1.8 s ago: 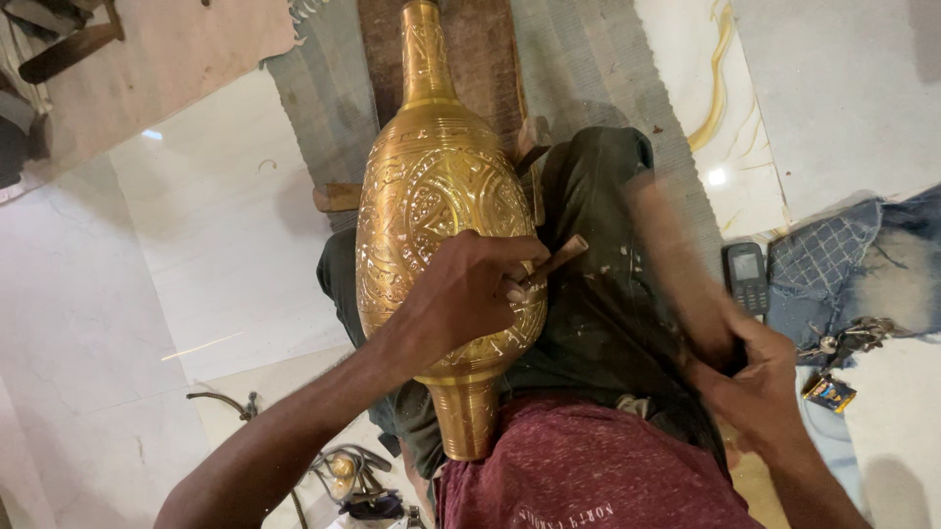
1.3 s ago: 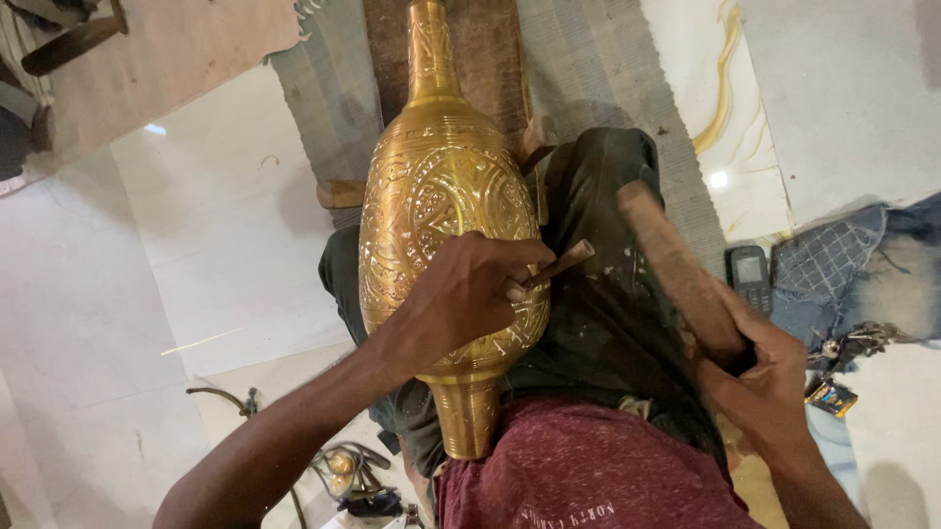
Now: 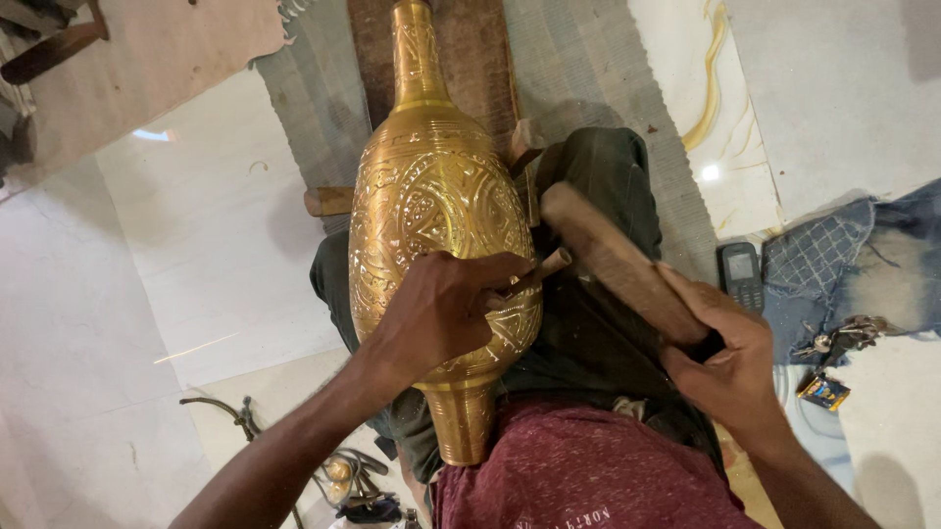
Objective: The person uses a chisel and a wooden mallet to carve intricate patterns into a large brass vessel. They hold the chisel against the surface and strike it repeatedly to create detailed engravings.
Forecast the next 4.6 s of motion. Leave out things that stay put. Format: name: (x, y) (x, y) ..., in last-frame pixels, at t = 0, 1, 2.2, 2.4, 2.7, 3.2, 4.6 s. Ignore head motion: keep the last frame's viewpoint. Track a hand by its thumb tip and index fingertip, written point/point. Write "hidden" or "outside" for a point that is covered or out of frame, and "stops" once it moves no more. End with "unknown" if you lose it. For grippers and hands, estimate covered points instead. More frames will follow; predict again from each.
small metal chisel: (538, 273) (525, 277) (519, 284) (512, 281) (512, 285) (446, 270) (431, 299)
wooden mallet stick: (628, 269) (626, 262) (656, 269) (685, 246) (625, 283) (628, 241) (622, 223)
left hand: (481, 307)/(528, 265) (469, 310)/(515, 267) (465, 327)/(507, 267) (459, 328)/(499, 268) (455, 330)/(502, 269) (468, 326)/(467, 273) (455, 320)/(440, 278)
right hand: (661, 348)/(665, 266) (660, 342)/(656, 260) (678, 353)/(674, 272) (662, 351)/(670, 267) (665, 351)/(668, 275) (612, 325)/(628, 259) (615, 302)/(622, 248)

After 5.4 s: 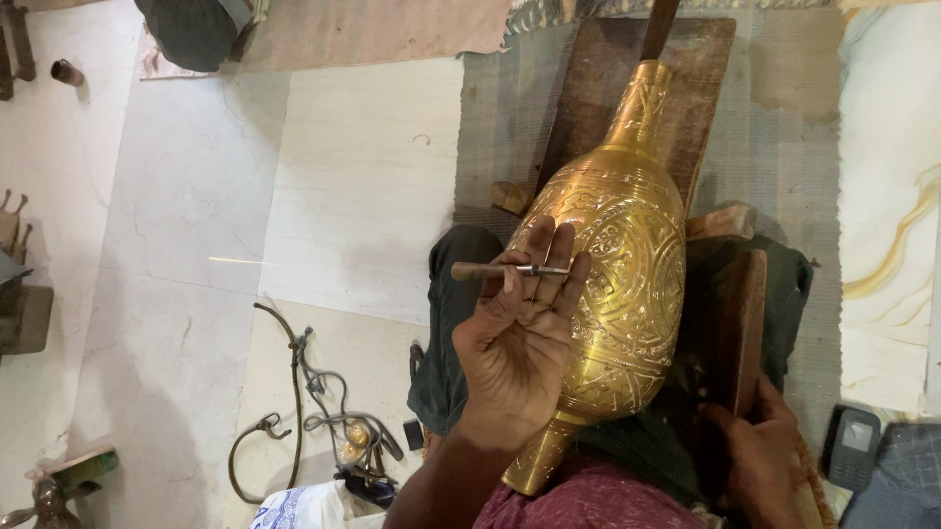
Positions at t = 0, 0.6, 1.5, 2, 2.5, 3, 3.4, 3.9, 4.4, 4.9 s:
small metal chisel: (507, 270) (480, 347) (552, 293) (619, 299) (619, 304) (645, 338) (652, 342) (629, 320) (634, 336) (647, 349)
wooden mallet stick: (747, 335) (747, 332) (737, 333) (732, 334) (730, 335) (731, 336) (732, 335) (733, 350) (725, 379) (797, 395)
left hand: (513, 274)/(517, 262) (474, 363)/(484, 357) (574, 321)/(581, 308) (609, 338)/(628, 310) (597, 341)/(618, 292) (612, 374)/(642, 323) (620, 384)/(652, 321) (607, 355)/(627, 310) (583, 344)/(638, 319) (572, 351)/(645, 328)
right hand: (703, 406)/(723, 359) (702, 401)/(727, 353) (697, 405)/(716, 361) (692, 407)/(720, 360) (687, 405)/(714, 355) (688, 408)/(711, 361) (692, 409)/(713, 361) (696, 427)/(729, 372) (716, 459)/(757, 399) (753, 482)/(805, 411)

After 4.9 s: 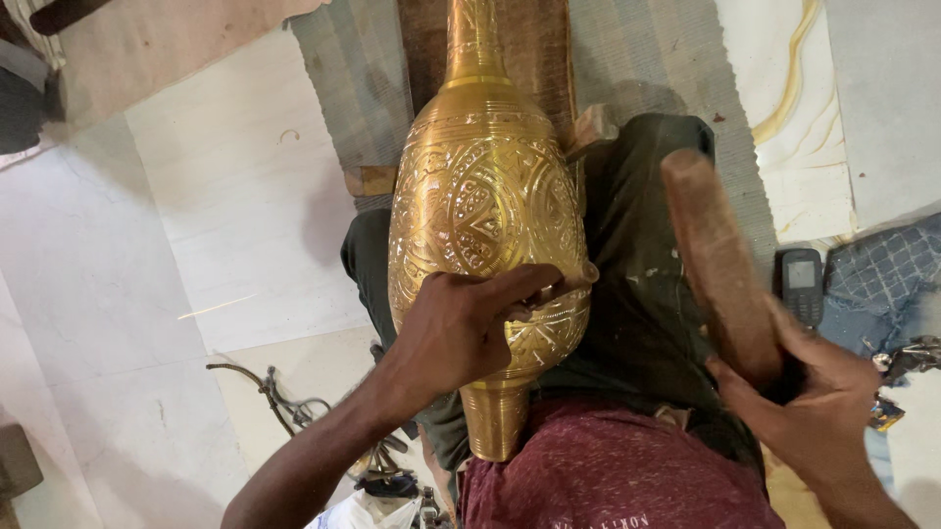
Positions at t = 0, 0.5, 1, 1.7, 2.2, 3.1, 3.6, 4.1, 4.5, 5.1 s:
small metal chisel: (562, 288) (557, 286) (549, 291) (559, 285) (556, 280) (552, 279) (557, 279) (545, 274) (535, 279) (524, 284)
wooden mallet stick: (725, 272) (727, 274) (684, 303) (738, 281) (723, 288) (705, 283) (716, 278) (706, 279) (676, 286) (661, 278)
engraved brass vase: (488, 232) (490, 229) (485, 230) (482, 234) (477, 238) stops
left hand: (493, 317)/(551, 269) (490, 319)/(550, 264) (495, 316)/(551, 264) (490, 322)/(551, 265) (496, 322)/(552, 262) (494, 319)/(553, 257) (495, 323)/(549, 254) (482, 322)/(534, 256) (479, 317)/(525, 275) (471, 317)/(521, 264)
right hand: (706, 370)/(735, 286) (743, 363)/(757, 276) (737, 370)/(743, 291) (734, 358)/(752, 281) (738, 357)/(742, 282) (744, 345)/(752, 274) (737, 333)/(753, 265) (745, 342)/(744, 269) (727, 348)/(728, 275) (713, 335)/(713, 265)

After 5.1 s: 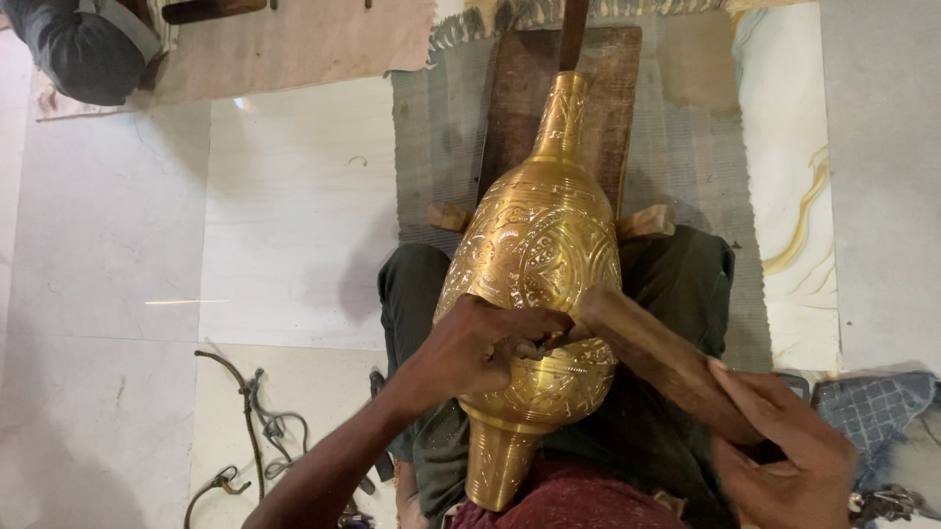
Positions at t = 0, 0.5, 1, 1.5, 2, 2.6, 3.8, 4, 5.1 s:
small metal chisel: (562, 338) (562, 333) (570, 331) (559, 334) (555, 326) (563, 327) (551, 322) (556, 317) (530, 305)
wooden mallet stick: (673, 367) (734, 354) (708, 363) (693, 362) (755, 340) (709, 355) (694, 340) (719, 336) (677, 367)
left hand: (504, 357)/(565, 319) (497, 352)/(562, 315) (505, 358)/(562, 313) (505, 362)/(561, 310) (511, 366)/(552, 307) (502, 358)/(555, 308) (500, 355)/(544, 301) (508, 354)/(548, 297) (486, 335)/(517, 287)
right hand: (713, 432)/(724, 365) (720, 416)/(743, 346) (739, 428)/(743, 360) (746, 418)/(763, 349) (733, 411)/(749, 345) (728, 412)/(747, 347) (744, 405)/(736, 326) (751, 402)/(757, 329) (674, 451)/(693, 383)

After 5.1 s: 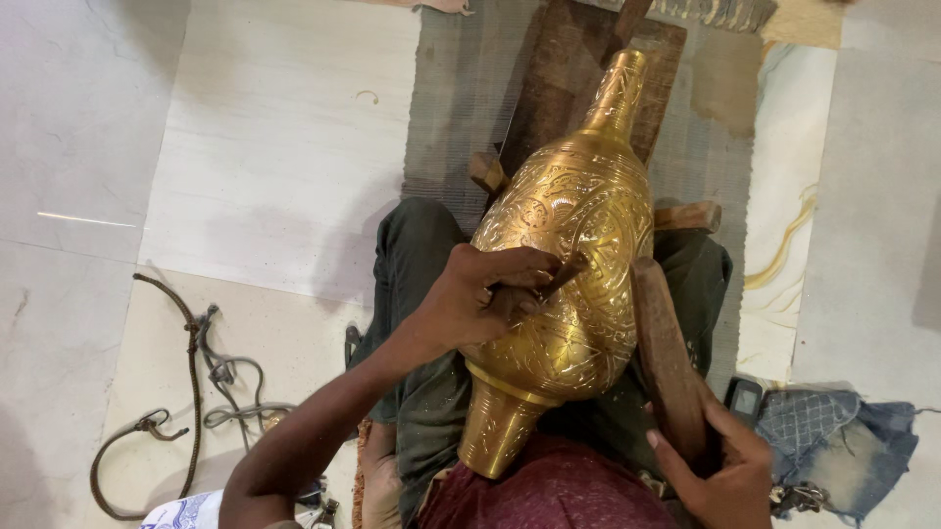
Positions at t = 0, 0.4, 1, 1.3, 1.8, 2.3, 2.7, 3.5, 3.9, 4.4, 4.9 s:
small metal chisel: (560, 278) (580, 293) (574, 290) (577, 287) (567, 283) (565, 279) (560, 273) (558, 269) (552, 268) stops
wooden mallet stick: (668, 360) (676, 336) (697, 329) (718, 317) (775, 298) (705, 313) (740, 281) (725, 271) (729, 270) (689, 287) (708, 268)
left hand: (506, 302)/(552, 258) (520, 304)/(571, 271) (526, 294)/(573, 275) (528, 289)/(572, 272) (519, 313)/(564, 264) (516, 311)/(562, 264) (510, 297)/(557, 259) (522, 286)/(553, 260) (530, 300)/(548, 255) (506, 285)/(541, 248) (502, 302)/(541, 253)
right hand: (653, 437)/(680, 377) (683, 414)/(709, 340) (748, 407)/(752, 322) (736, 387)/(741, 304) (748, 381)/(763, 303) (748, 376)/(760, 305) (743, 358)/(758, 274) (733, 349)/(744, 259) (733, 346)/(748, 255) (748, 360)/(723, 272) (735, 346)/(721, 255)

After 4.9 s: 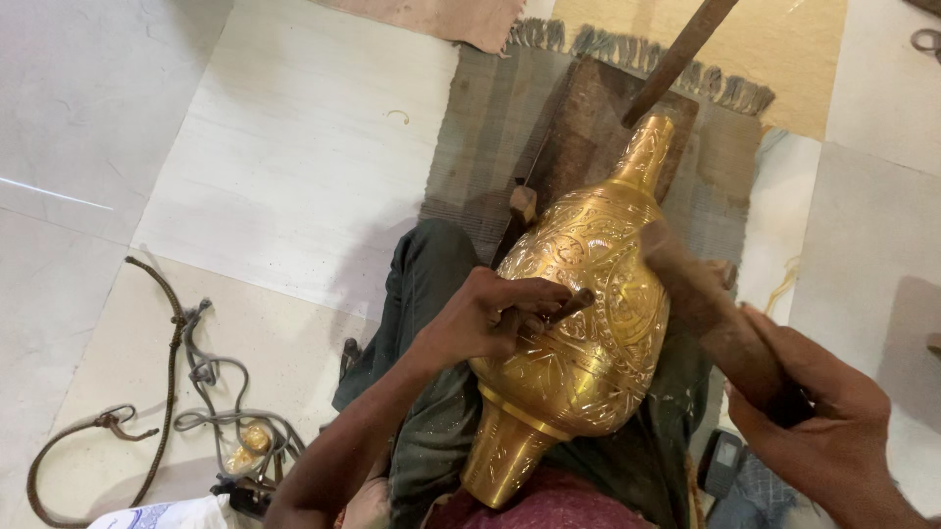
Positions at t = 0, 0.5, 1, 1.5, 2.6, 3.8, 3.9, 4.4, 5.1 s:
small metal chisel: (569, 307) (554, 309) (554, 294) (552, 299) (545, 290) (540, 283) (545, 284) (543, 286) (540, 278)
wooden mallet stick: (720, 320) (676, 327) (737, 293) (672, 311) (734, 273) (678, 277) (681, 279) (671, 268) (660, 266)
left hand: (518, 330)/(564, 288) (511, 318)/(561, 285) (510, 317)/(556, 280) (508, 327)/(553, 278) (500, 330)/(545, 268) (511, 299)/(543, 268) (511, 298)/(544, 269) (500, 310)/(531, 263) (512, 297)/(540, 259)
right hand: (740, 397)/(735, 310) (735, 392)/(726, 300) (731, 384)/(730, 302) (735, 383)/(715, 294) (708, 346)/(710, 265) (717, 340)/(711, 246) (737, 354)/(714, 260) (718, 343)/(688, 244) (736, 337)/(692, 246)

